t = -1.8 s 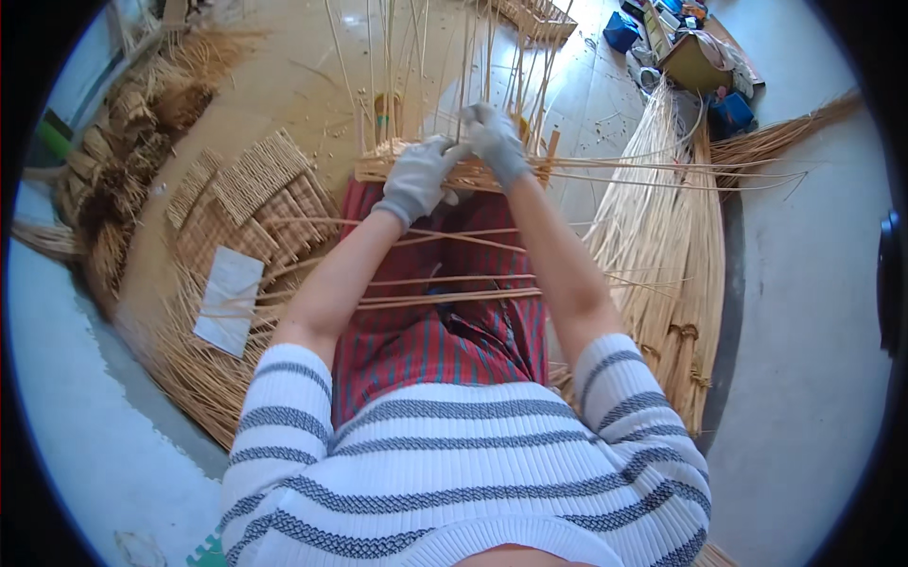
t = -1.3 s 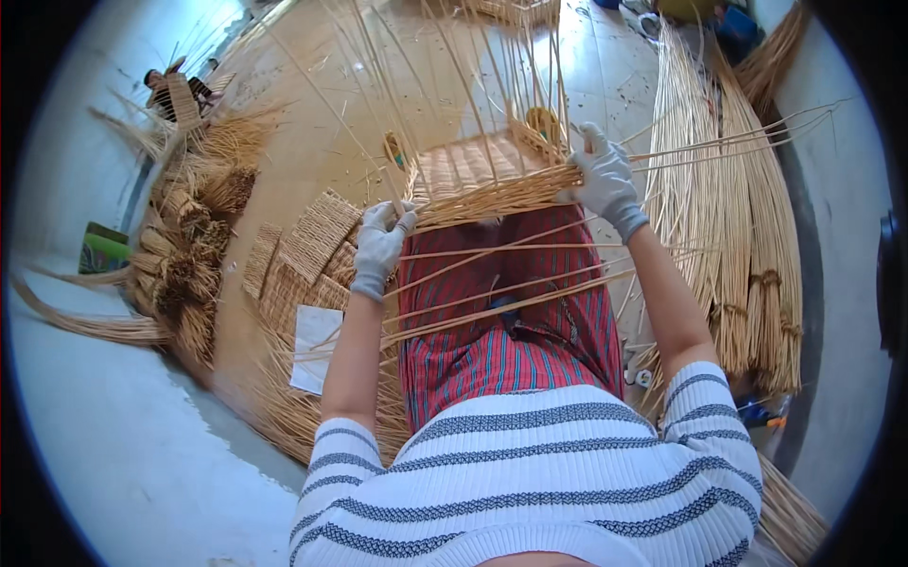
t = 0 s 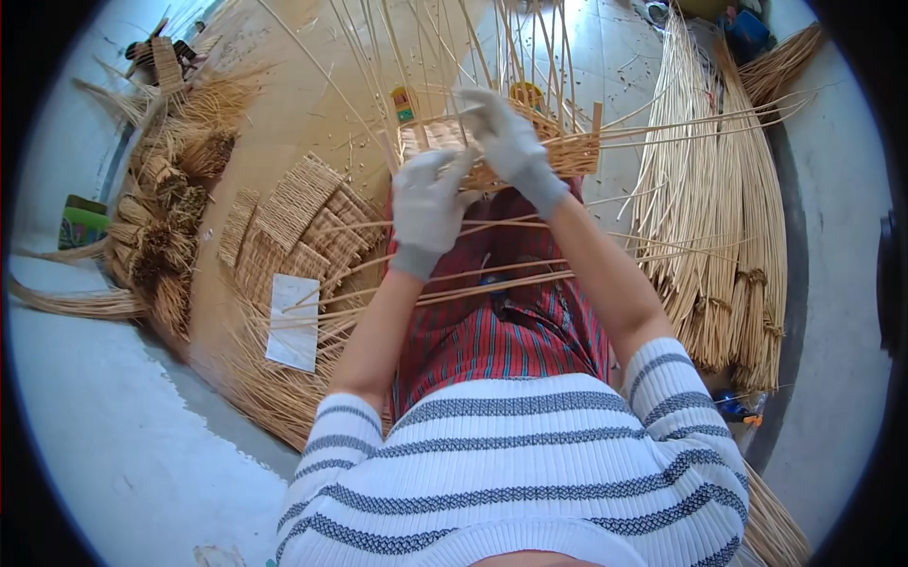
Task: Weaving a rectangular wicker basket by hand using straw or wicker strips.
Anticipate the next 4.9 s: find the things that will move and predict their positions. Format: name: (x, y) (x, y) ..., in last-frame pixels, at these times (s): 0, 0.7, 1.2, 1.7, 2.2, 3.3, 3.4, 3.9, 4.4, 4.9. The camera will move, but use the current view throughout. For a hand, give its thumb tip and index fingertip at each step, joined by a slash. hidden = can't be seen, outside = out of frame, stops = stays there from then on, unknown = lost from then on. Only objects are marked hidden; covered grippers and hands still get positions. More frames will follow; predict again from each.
rectangular wicker basket: (494, 153) (498, 149) (469, 149) (466, 146) (474, 143) (482, 140) (481, 142) (493, 140) (485, 139) (479, 146)
left hand: (473, 189)/(467, 153) (562, 234)/(575, 201) (541, 251)/(562, 226) (533, 129)/(566, 117) (546, 160)/(568, 134) (583, 175)/(576, 157) (583, 175)/(576, 157) (501, 218)/(497, 202) (528, 179)/(527, 157) (541, 166)/(530, 127)
right hand: (476, 118)/(471, 106) (629, 176)/(625, 152) (575, 209)/(575, 204) (571, 139)/(566, 136) (583, 137)/(570, 149) (592, 94)/(576, 113) (592, 94)/(576, 114) (554, 213)/(554, 206) (610, 155)/(603, 140) (594, 162)/(584, 161)

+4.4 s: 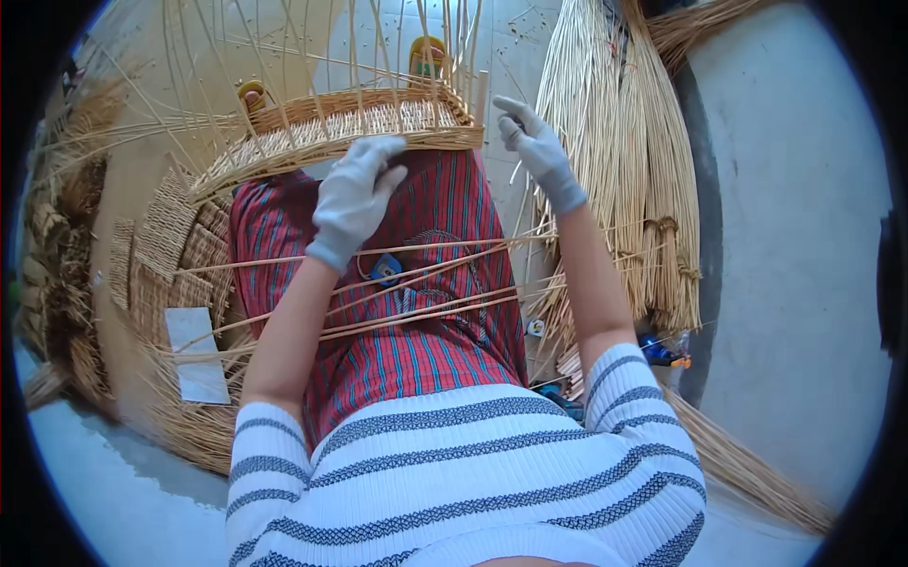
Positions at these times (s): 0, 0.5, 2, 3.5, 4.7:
rectangular wicker basket: (340, 132) (338, 137) (370, 121) (341, 139) (336, 135)
left hand: (396, 170)/(393, 145) (412, 148)/(396, 104) (478, 191)/(504, 188) (433, 118)/(436, 81) (440, 149)/(454, 129)
right hand: (494, 126)/(485, 109) (475, 134)/(464, 132) (491, 152)/(451, 116) (469, 144)/(462, 134) (473, 158)/(494, 102)

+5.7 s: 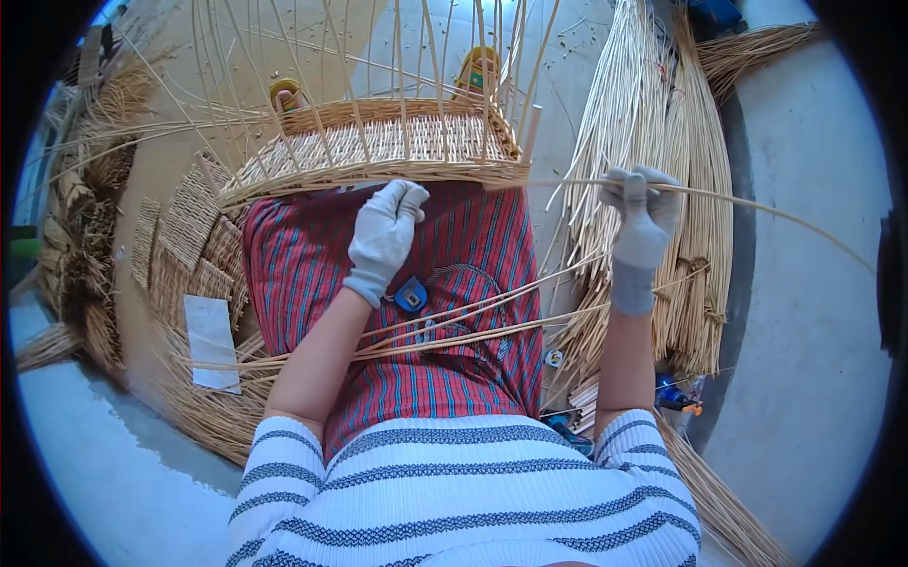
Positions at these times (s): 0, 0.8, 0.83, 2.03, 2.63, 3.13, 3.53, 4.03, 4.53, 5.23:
rectangular wicker basket: (376, 146) (384, 145) (384, 145) (371, 153) (372, 154) (364, 145) (370, 155) (396, 150) (376, 147) (369, 147)
long wicker strip: (617, 181) (531, 70) (533, 71) (603, 161) (603, 161) (603, 161) (575, 146) hidden hidden hidden
left hand: (424, 194)/(427, 199) (502, 148)/(497, 157) (502, 148)/(497, 157) (518, 176)/(521, 137) (522, 178)/(519, 151) (519, 174)/(515, 147) (524, 187)/(528, 129) (506, 172)/(512, 132) (441, 145)/(444, 136) (567, 82)/(550, 51)
right hand: (637, 176)/(638, 170) (541, 96)/(538, 71) (549, 106)/(549, 84) (554, 76)/(535, 91) (537, 74)/(539, 113) (527, 68)/(521, 102) (621, 149)/(598, 137) (601, 167)/(553, 177) (499, 107)/(504, 127) (502, 137)/(519, 133)

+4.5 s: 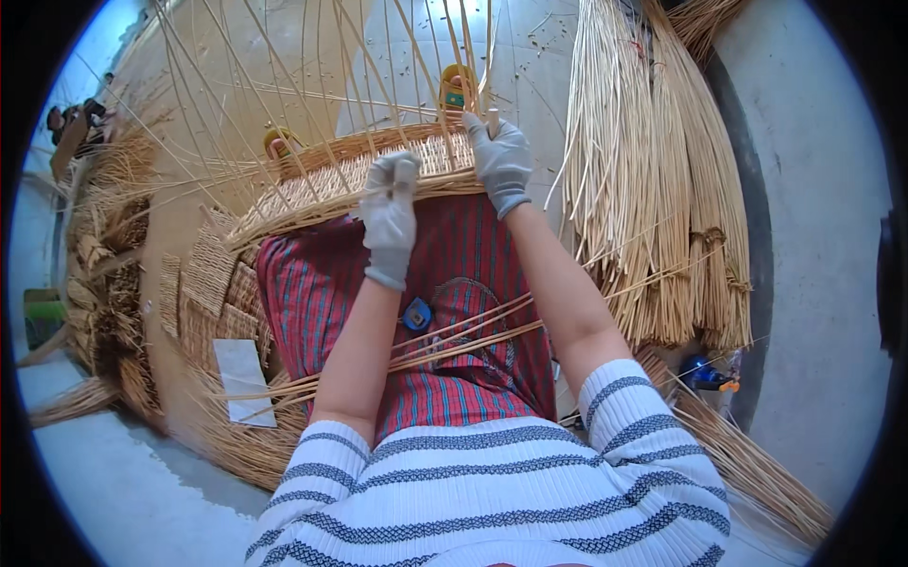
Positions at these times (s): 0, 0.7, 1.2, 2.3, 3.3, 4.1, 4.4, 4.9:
rectangular wicker basket: (362, 177) (357, 178) (369, 176) (337, 193) (354, 173) (361, 179) (372, 177) (357, 187)
long wicker strip: hidden hidden (415, 334) (328, 254) (553, 158) (431, 65) (605, 124) (543, 132)
left hand: (414, 164)/(416, 154) (522, 76)/(500, 50) (346, 280)/(352, 261) (314, 310)/(323, 289) (360, 205)/(359, 178) (442, 155)/(445, 169) (465, 149)/(450, 170) (401, 211)/(398, 193)
right hand: (466, 116)/(478, 133) (480, 144)/(495, 136) (494, 130)/(519, 110) (458, 258)/(457, 232) (545, 156)/(544, 158) (410, 80)/(441, 27) (563, 127)/(549, 125) (479, 292)/(466, 282)

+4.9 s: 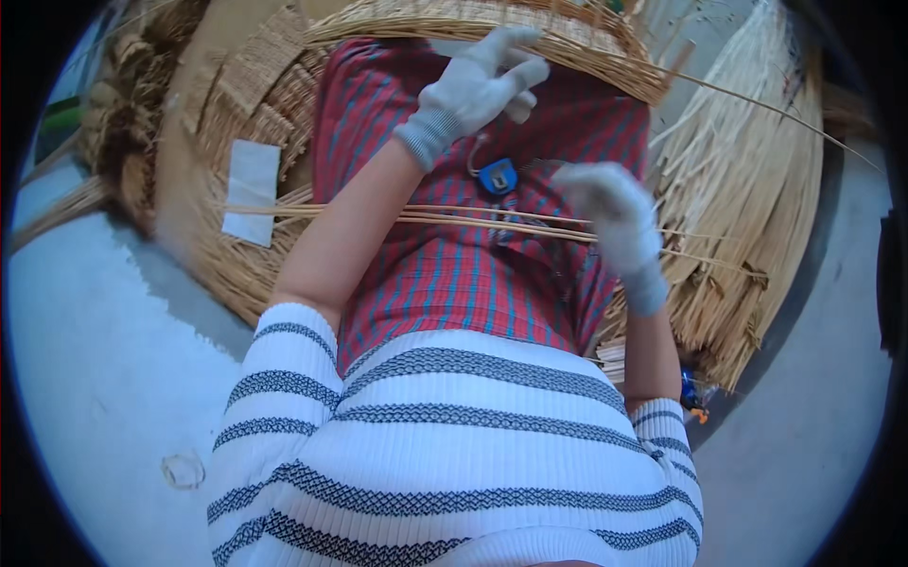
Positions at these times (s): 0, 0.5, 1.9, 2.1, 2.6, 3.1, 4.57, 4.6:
blue tape measure: (497, 177) (497, 177) (497, 177) (497, 177) (497, 177) (497, 177) (518, 108) (522, 106)
long wicker strip: (724, 91) (724, 91) (724, 91) (724, 91) (779, 178) (705, 61) (780, 82) (780, 82)
long wicker strip: (468, 208) (513, 64) outside (711, 115) (771, 106) (791, 150) (835, 171) (835, 171)
left hand: (540, 68)/(539, 50) (393, 89)/(396, 84) (563, 33)/(559, 53) (575, 45)/(564, 52) (567, 10)/outside (639, 67)/(627, 74) (517, 124)/(509, 106) (510, 114)/(502, 105)
right hand: (578, 192)/(572, 176) (742, 185)/(751, 169) outside (715, 96)/(723, 80) (712, 105)/(735, 88) (714, 49)/(716, 19) (527, 110)/(525, 69) (507, 116)/(510, 73)

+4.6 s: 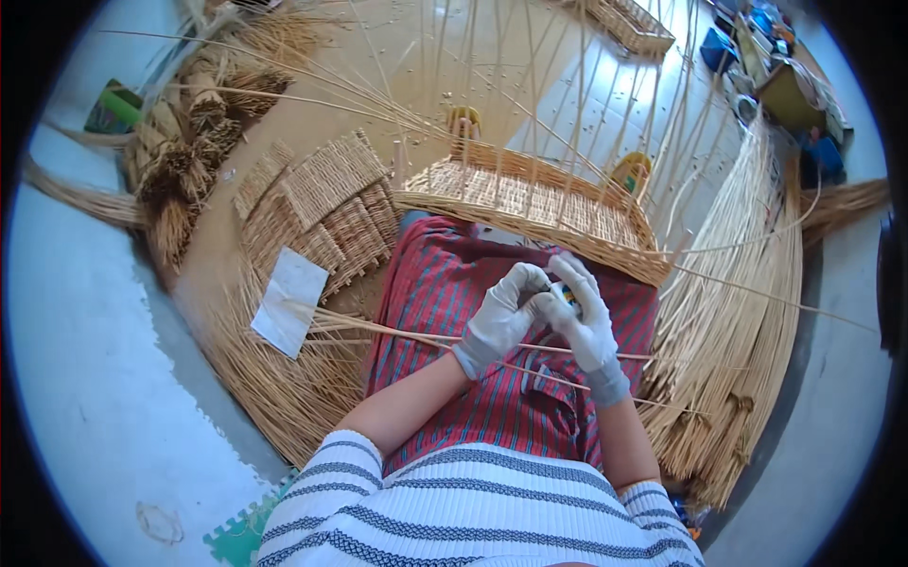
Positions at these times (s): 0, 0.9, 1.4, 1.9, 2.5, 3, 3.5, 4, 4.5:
rectangular wicker basket: (532, 203) (532, 203) (532, 203) (532, 203) (537, 216) (536, 211) (546, 215) (526, 205) (536, 217)
blue tape measure: (563, 295) (707, 252) (695, 245) (668, 272) (522, 343) stops
long wicker strip: (745, 238) (745, 238) (745, 238) (745, 238) (705, 258) (665, 251) (610, 244) hidden hidden
long wicker strip: hidden (528, 339) (528, 339) (528, 339) (528, 339) (528, 339) (528, 339) (528, 339) (561, 313)
left hand: (557, 304)/(551, 295) (377, 145)/(383, 137) (374, 143)/(378, 136) (390, 136)/(385, 125) (646, 287)/(668, 236) (649, 281)/(661, 245) (572, 191)/(580, 204) (673, 244)/(685, 195) (422, 281)/(426, 279)
right hand: (554, 304)/(559, 269) (698, 244)/(693, 230) (693, 245)/(678, 226) (664, 277)/(652, 248) (705, 261)/(710, 258) (680, 293)/(675, 286) (649, 253)/(666, 244) (653, 235)/(671, 228) (507, 361)/(510, 331)

